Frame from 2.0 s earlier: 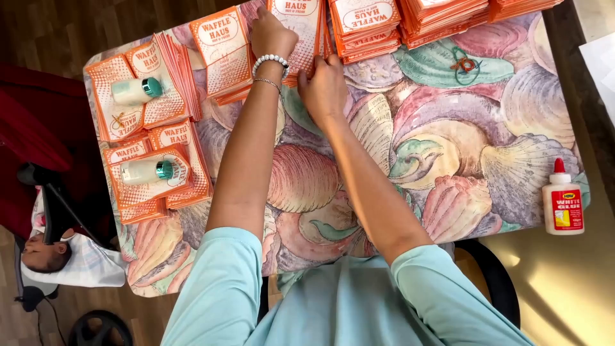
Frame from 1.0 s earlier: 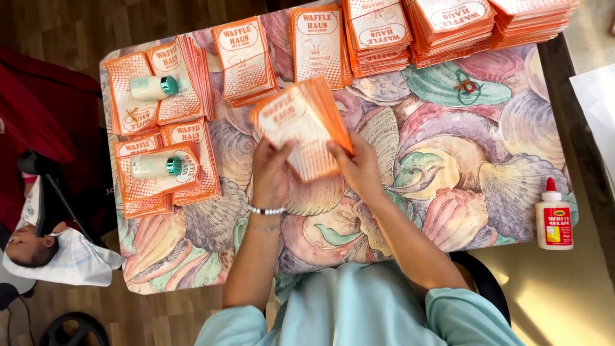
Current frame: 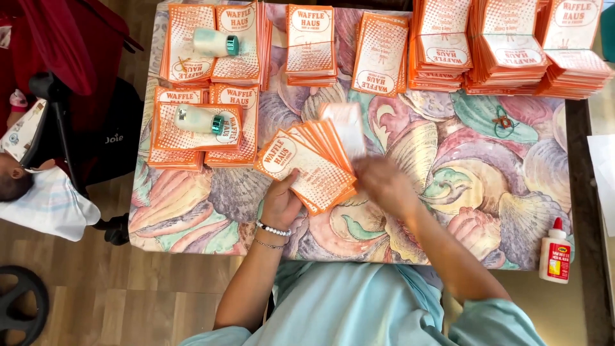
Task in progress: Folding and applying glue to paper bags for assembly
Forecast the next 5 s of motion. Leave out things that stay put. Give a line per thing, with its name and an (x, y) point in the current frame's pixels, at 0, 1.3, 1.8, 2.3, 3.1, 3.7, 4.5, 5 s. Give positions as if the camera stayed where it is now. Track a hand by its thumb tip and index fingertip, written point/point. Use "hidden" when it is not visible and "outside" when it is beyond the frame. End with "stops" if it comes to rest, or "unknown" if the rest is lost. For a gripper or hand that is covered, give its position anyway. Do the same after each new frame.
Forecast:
stack of orange and white paper bags: (307, 167) (344, 177) (357, 178) (373, 190) (390, 202) (396, 219) (399, 210) (432, 228)
left hand: (294, 169)/(294, 151) (332, 174)/(325, 152) (342, 178)/(336, 159) (355, 190)/(350, 170) (390, 219)/(384, 195) (390, 226)/(384, 205) (386, 227)/(380, 212) (407, 239)/(402, 238)
right hand: (358, 177)/(355, 178) (385, 185)/(393, 165) (401, 181)/(405, 179) (432, 193)/(420, 191) (397, 207)/(411, 187) (398, 218)/(406, 203) (397, 214)/(402, 204) (408, 211)/(422, 198)

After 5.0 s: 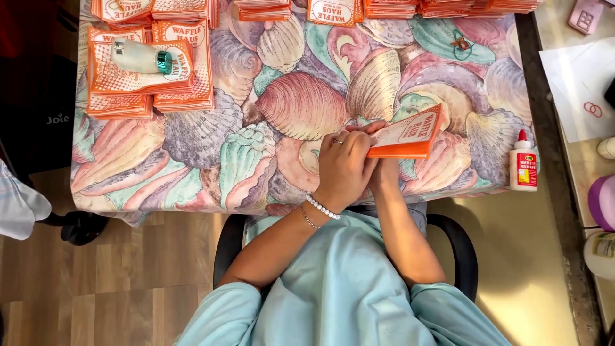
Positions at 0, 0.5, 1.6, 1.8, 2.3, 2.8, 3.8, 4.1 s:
stack of orange and white paper bags: (402, 137) (392, 137) (345, 59) (342, 99) (320, 137) (314, 142) (286, 146) (251, 154)
left hand: (376, 147)/(371, 145) (367, 132)/(369, 128) (322, 20)/(295, 46) (325, 53)/(329, 64) (303, 139)/(305, 133) (300, 146)/(301, 141) (272, 155)/(269, 155) (240, 167)/(235, 167)
right hand: (376, 130)/(389, 117) (391, 133)/(392, 131) (369, 67)/(375, 54) (366, 81)/(358, 69) (338, 148)/(352, 141) (406, 133)/(412, 132) (310, 145)/(317, 119) (291, 154)/(294, 122)

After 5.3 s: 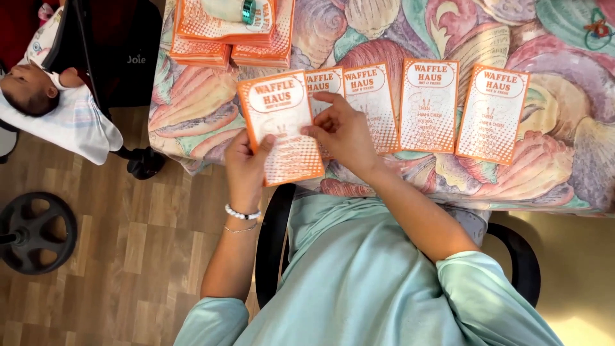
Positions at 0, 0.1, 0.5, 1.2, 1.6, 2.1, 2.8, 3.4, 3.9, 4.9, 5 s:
stack of orange and white paper bags: (282, 127) (287, 127) (261, 111) (436, 18) (430, 16) (435, 21) (440, 24) stops
Waffle Haus paper bag: (492, 113) (492, 113) (492, 113) (492, 113) (492, 113) (492, 113) (492, 113) (491, 113) (489, 116) (550, 134) (555, 134)
Waffle Haus paper bag: (429, 106) (429, 106) (429, 106) (429, 106) (429, 106) (429, 106) (429, 106) (427, 101) (425, 104) (469, 122) (470, 122)
left hand: (271, 135)/(266, 136) (275, 132)/(272, 133) (250, 123)/(247, 126) (454, 8)/outside outside outside (402, 60)/outside (466, 159)/(459, 151) (468, 157)/(464, 152) (478, 173)/(494, 159) (480, 170)/(488, 151)
right hand: (303, 131)/(315, 98) (317, 123)/(322, 96) (373, 109)/(388, 79) (445, 22)/(459, 0) (452, 30)/outside (473, 27)/(480, 9) (515, 43)/(542, 23) (490, 147)/(535, 126) (488, 145)/(528, 129) (578, 160)/(590, 153) (584, 160)/(596, 154)

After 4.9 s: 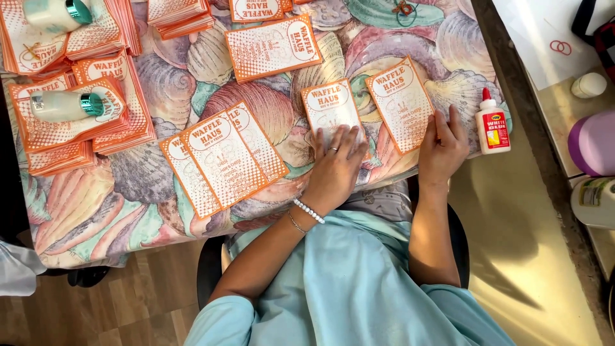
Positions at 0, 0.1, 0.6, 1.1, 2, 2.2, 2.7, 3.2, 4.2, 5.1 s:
Waffle Haus paper bag: (403, 106) (405, 105) (390, 118) (383, 113) (390, 110) stops
white glue bottle with red cap: (492, 127) (492, 127) (492, 127) (492, 127) (517, 118) (563, 126) (401, 136) (385, 140) (415, 136) (476, 128)
left hand: (360, 162)/(367, 145) (358, 160)/(357, 141) (371, 174)/(375, 148) (363, 182)/(355, 153) (351, 196)/(352, 161) (351, 196)/(354, 160) (352, 195)/(352, 162) (352, 202)/(355, 164) stops
right hand: (435, 117)/(439, 109) (438, 116)/(442, 109) (410, 167)/(406, 128) (413, 131)/(415, 121) (511, 136)/(518, 123) (558, 115)/(570, 117) (400, 142)/(411, 121) (379, 142)/(390, 129) (411, 134)/(424, 125) (477, 122)/(492, 116)

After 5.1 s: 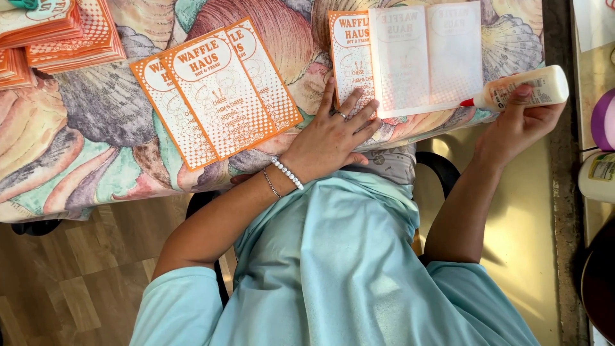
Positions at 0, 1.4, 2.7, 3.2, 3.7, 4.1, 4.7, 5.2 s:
Waffle Haus paper bag: (427, 59) (427, 59) (427, 59) (427, 59) (427, 59) (427, 59) (427, 59) (442, 50)
white glue bottle with red cap: (521, 90) (445, 94) (417, 74) (408, 36) outside outside outside (582, 41)
left hand: (368, 163)/(379, 121) (371, 162)/(379, 119) (366, 161)/(374, 114) (366, 161)/(374, 113) (366, 160)/(371, 113) (366, 159)/(370, 111) (364, 160)/(377, 110) (418, 57)/(437, 30)
right hand: (527, 83)/(543, 78) (450, 93)/(462, 80) (421, 75)/(434, 61) (417, 43)/(430, 31) (417, 5)/outside outside outside (577, 54)/(594, 58)

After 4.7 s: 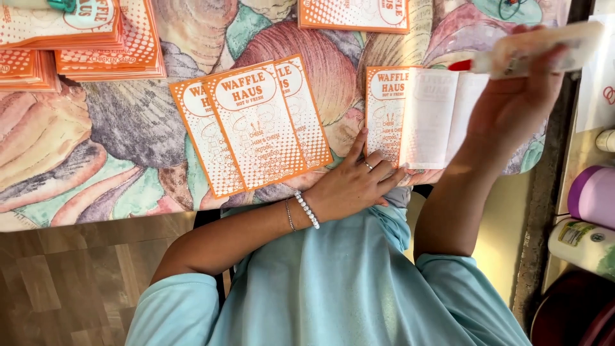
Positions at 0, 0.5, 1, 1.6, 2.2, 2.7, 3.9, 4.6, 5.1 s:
Waffle Haus paper bag: (452, 119) (469, 116) (425, 117) (445, 168) (386, 227) (382, 209) (441, 179) (442, 189) (446, 189)
white glue bottle with red cap: (538, 53) (584, 144) (558, 142) (546, 143) stops
left hand: (382, 206)/(405, 168) (457, 136)/(480, 117) (443, 95)/(497, 42) (459, 172)/(522, 169) (423, 230)/(483, 232) (418, 236)/(476, 235) (472, 205)/(472, 193) (481, 218)/(477, 210) (493, 245)/(496, 239)
right hand: (557, 53)/(559, 29) (577, 143)/(589, 150) (548, 145)/(548, 148) (566, 156)/(551, 154) (436, 224)/(432, 203) (435, 214)/(435, 210) (495, 218)/(597, 191) (522, 205)/outside (509, 249)/(512, 235)

